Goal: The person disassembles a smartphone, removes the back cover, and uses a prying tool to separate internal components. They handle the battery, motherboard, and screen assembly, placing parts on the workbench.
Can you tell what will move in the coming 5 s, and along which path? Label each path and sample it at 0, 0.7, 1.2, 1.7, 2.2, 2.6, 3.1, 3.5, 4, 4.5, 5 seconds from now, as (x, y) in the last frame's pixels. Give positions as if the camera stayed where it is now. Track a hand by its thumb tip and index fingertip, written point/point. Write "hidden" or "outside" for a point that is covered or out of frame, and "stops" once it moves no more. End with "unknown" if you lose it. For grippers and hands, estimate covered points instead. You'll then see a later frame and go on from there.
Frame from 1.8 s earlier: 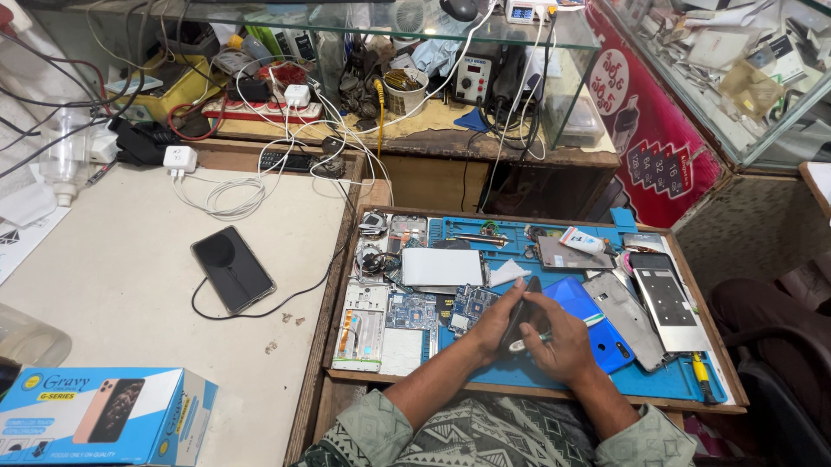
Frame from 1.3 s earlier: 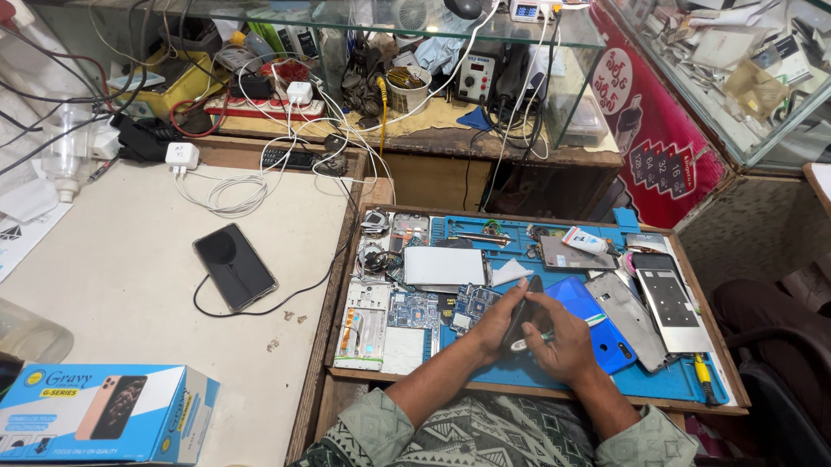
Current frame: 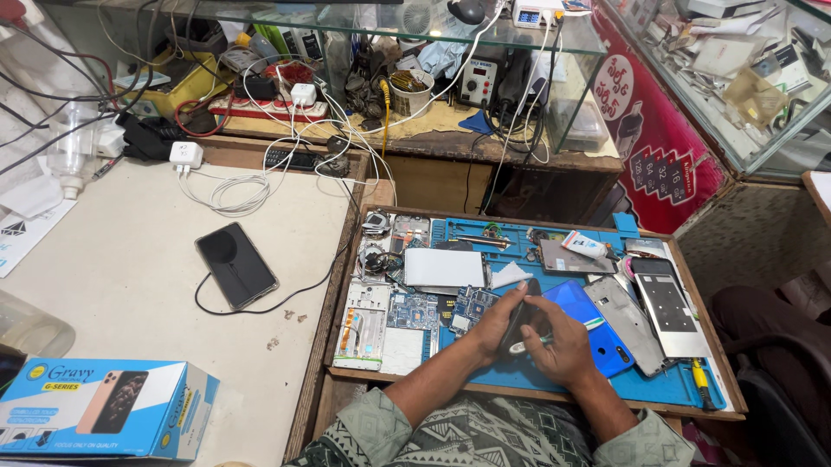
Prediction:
right hand: (524, 326)/(529, 297) (523, 326)/(531, 297) (522, 326)/(531, 296) (523, 326)/(534, 304) (522, 326)/(532, 304) (522, 326)/(531, 301) (522, 326)/(531, 301) (522, 326)/(535, 301) (545, 315)/(540, 326) (535, 315)/(545, 327) (540, 329)/(540, 332)

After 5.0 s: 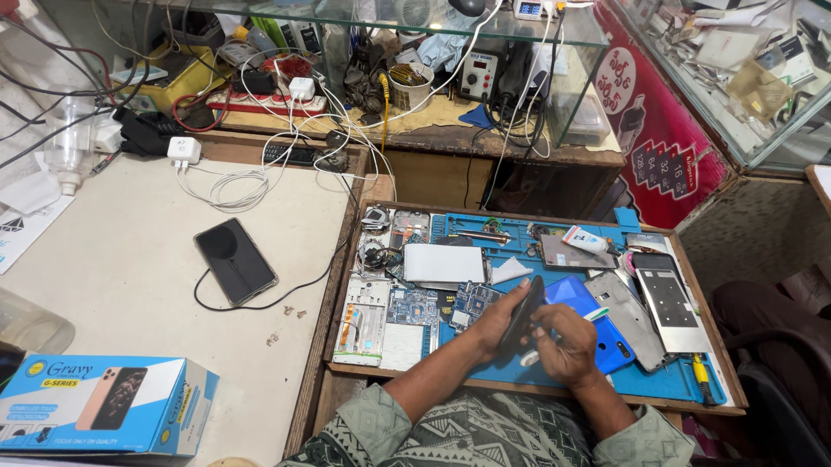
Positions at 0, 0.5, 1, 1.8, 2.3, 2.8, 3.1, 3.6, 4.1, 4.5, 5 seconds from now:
right hand: (542, 327)/(542, 329) (542, 320)/(537, 330) (520, 324)/(531, 323) stops

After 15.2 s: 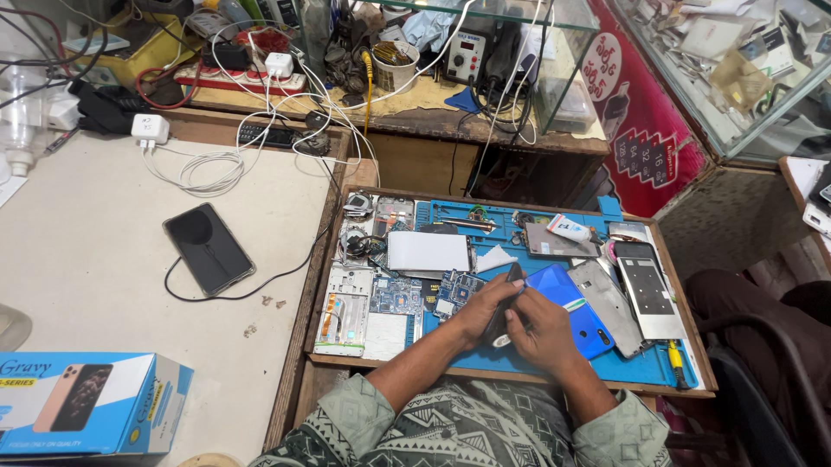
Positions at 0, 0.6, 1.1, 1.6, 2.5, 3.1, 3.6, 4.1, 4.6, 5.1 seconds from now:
black smartphone: (501, 307) (502, 308) (504, 305) (504, 305) (507, 303) (504, 302) (505, 306) (477, 298) (472, 296) (471, 293)
white and green toothbrush: (539, 323) (539, 322) (541, 322) (540, 323) (550, 317) (558, 308) (562, 309) (557, 307) (528, 305) (536, 299)
left hand: (515, 282)/(528, 278) (516, 283)/(528, 278) (517, 282)/(529, 278) (517, 281)/(527, 275) (506, 268)/(535, 280) (505, 267)/(531, 272) (510, 271)/(538, 281) (483, 266)/(500, 270) (482, 267)/(493, 259) (481, 266)/(487, 252)
right hand: (508, 312)/(515, 314) (508, 311)/(512, 310) (510, 311)/(512, 308) (509, 312)/(513, 312) (508, 310)/(522, 311) (538, 309)/(533, 293) (521, 306)/(526, 289) (514, 308)/(524, 293) (490, 308)/(503, 302) (501, 292)/(509, 286)

